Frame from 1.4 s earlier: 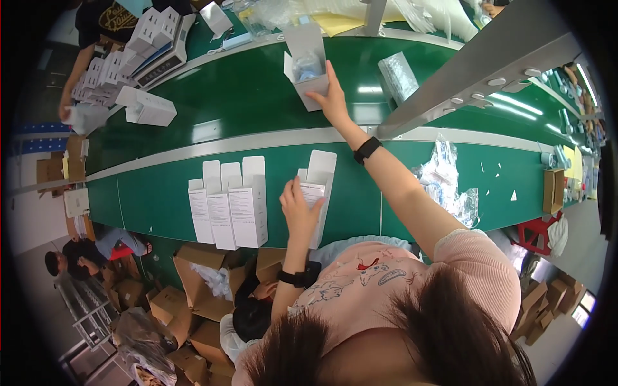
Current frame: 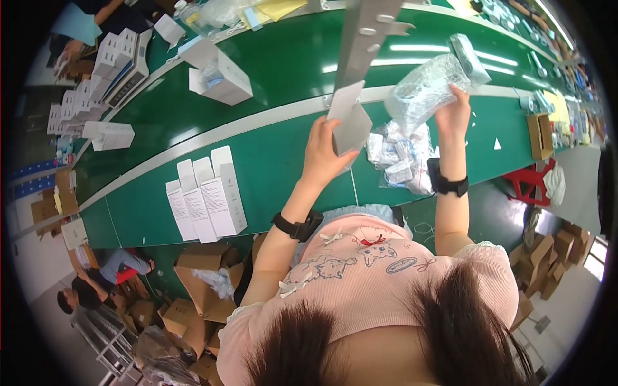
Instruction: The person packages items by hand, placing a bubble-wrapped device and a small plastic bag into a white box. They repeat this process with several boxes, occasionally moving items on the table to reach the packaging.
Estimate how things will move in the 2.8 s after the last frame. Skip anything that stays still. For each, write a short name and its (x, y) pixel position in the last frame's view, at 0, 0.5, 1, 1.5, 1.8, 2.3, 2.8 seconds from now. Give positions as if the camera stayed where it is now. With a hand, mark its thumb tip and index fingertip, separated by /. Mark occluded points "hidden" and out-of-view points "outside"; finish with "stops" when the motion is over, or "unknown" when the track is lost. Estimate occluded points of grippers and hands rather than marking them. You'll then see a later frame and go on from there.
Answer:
open white box: (350, 125) (327, 152) (319, 133) (311, 137) (308, 138) (304, 135) (319, 136)
bubble-wrapped device: (425, 92) (354, 129) (324, 151) (317, 149) hidden hidden hidden
small plastic bag: hidden hidden (407, 106) (367, 115) (309, 138) (305, 139) hidden
left hand: (353, 154)/(335, 123) (351, 156)/(316, 138) (328, 157)/(295, 142) (316, 153)/(307, 148) (303, 145)/(296, 145) (295, 139)/(290, 140) (308, 135)/(303, 136)
right hand: (450, 81)/(454, 69) (338, 136)/(348, 115) (411, 112)/(418, 97) (386, 115)/(382, 105) (333, 158)/(319, 159) (329, 160)/(316, 153) (330, 156)/(320, 150)

